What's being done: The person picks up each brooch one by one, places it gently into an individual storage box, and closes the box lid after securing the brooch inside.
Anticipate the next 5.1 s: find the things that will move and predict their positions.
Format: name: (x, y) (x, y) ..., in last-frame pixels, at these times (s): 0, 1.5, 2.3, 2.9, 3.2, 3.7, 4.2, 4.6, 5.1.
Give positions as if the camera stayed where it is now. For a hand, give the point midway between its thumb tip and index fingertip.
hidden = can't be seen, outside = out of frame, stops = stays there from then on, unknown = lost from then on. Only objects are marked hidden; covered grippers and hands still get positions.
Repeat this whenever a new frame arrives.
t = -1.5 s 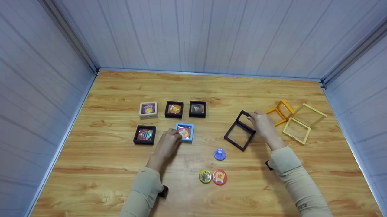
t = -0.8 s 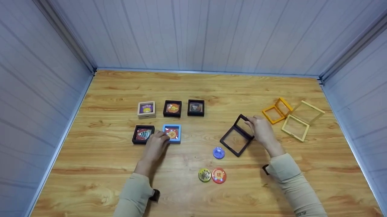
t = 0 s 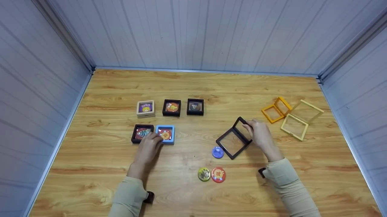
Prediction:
round blue-purple brooch: (218, 153) (218, 153) (219, 152) (219, 152) (222, 149) (230, 145) (232, 142) stops
left hand: (161, 139) (210, 147) (219, 150) (218, 149) (222, 147) (229, 142) (232, 139) (231, 139) (229, 138)

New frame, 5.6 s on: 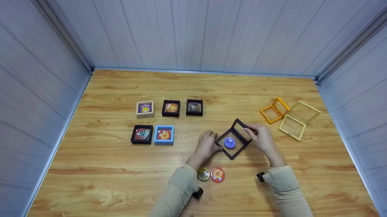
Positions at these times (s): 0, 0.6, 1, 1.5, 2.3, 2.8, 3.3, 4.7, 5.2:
large black hinged display box: (233, 139) (232, 142) (230, 142) (231, 142) (231, 143) (232, 143) (233, 143) (219, 141) (211, 139)
round blue-purple brooch: (230, 143) (230, 143) (230, 143) (230, 143) (230, 143) (230, 142) (230, 143) (216, 141) (208, 139)
left hand: (218, 140) (217, 142) (217, 142) (217, 142) (217, 140) (221, 144) (222, 146) (210, 146) (203, 144)
right hand: (243, 126) (238, 133) (229, 141) (224, 148) (228, 144) (247, 131) (272, 113) (283, 106) (282, 105)

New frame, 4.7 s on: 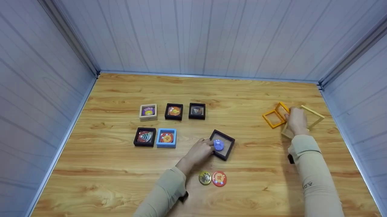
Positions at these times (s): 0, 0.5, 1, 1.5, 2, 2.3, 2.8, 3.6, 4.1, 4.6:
large black hinged display box: (221, 145) (213, 142) (206, 140) (201, 138) (198, 137) (198, 137) (196, 136) (193, 134) stops
round blue-purple brooch: (218, 145) (210, 143) (204, 141) (200, 139) (196, 137) (197, 138) (195, 136) (192, 135) stops
orange hinged display box: (276, 116) (275, 115) (272, 116) (266, 121) (255, 128) (251, 132) (244, 139) (234, 148) (231, 149) (231, 149)
left hand: (212, 149) (205, 148) (200, 146) (196, 145) (192, 144) (193, 144) (192, 142) (189, 141) (189, 141) (200, 157)
right hand: (286, 111) (285, 110) (281, 111) (274, 116) (263, 123) (259, 127) (251, 133) (240, 142) (237, 143) (238, 143)

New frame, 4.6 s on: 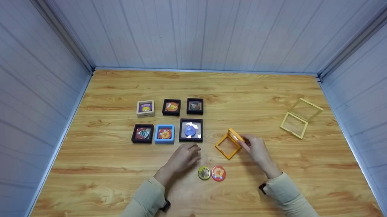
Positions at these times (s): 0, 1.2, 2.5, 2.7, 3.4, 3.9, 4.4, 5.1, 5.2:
round yellow-green brooch: (204, 173) (204, 174) (207, 174) (215, 174) (217, 175) (216, 174) (218, 162) (226, 148) (227, 146)
round red brooch: (218, 174) (218, 174) (221, 174) (226, 175) stops
left hand: (199, 153) (203, 173) (207, 172) (206, 171) (215, 175) (214, 172) (216, 162) (224, 147) (225, 145)

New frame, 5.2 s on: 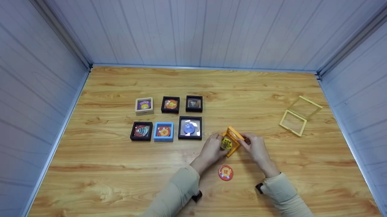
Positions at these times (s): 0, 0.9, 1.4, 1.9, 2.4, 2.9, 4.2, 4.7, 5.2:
right hand: (236, 136) (236, 136) (238, 136) (239, 138) (234, 142) (229, 149) (245, 140) (273, 123) (306, 108)

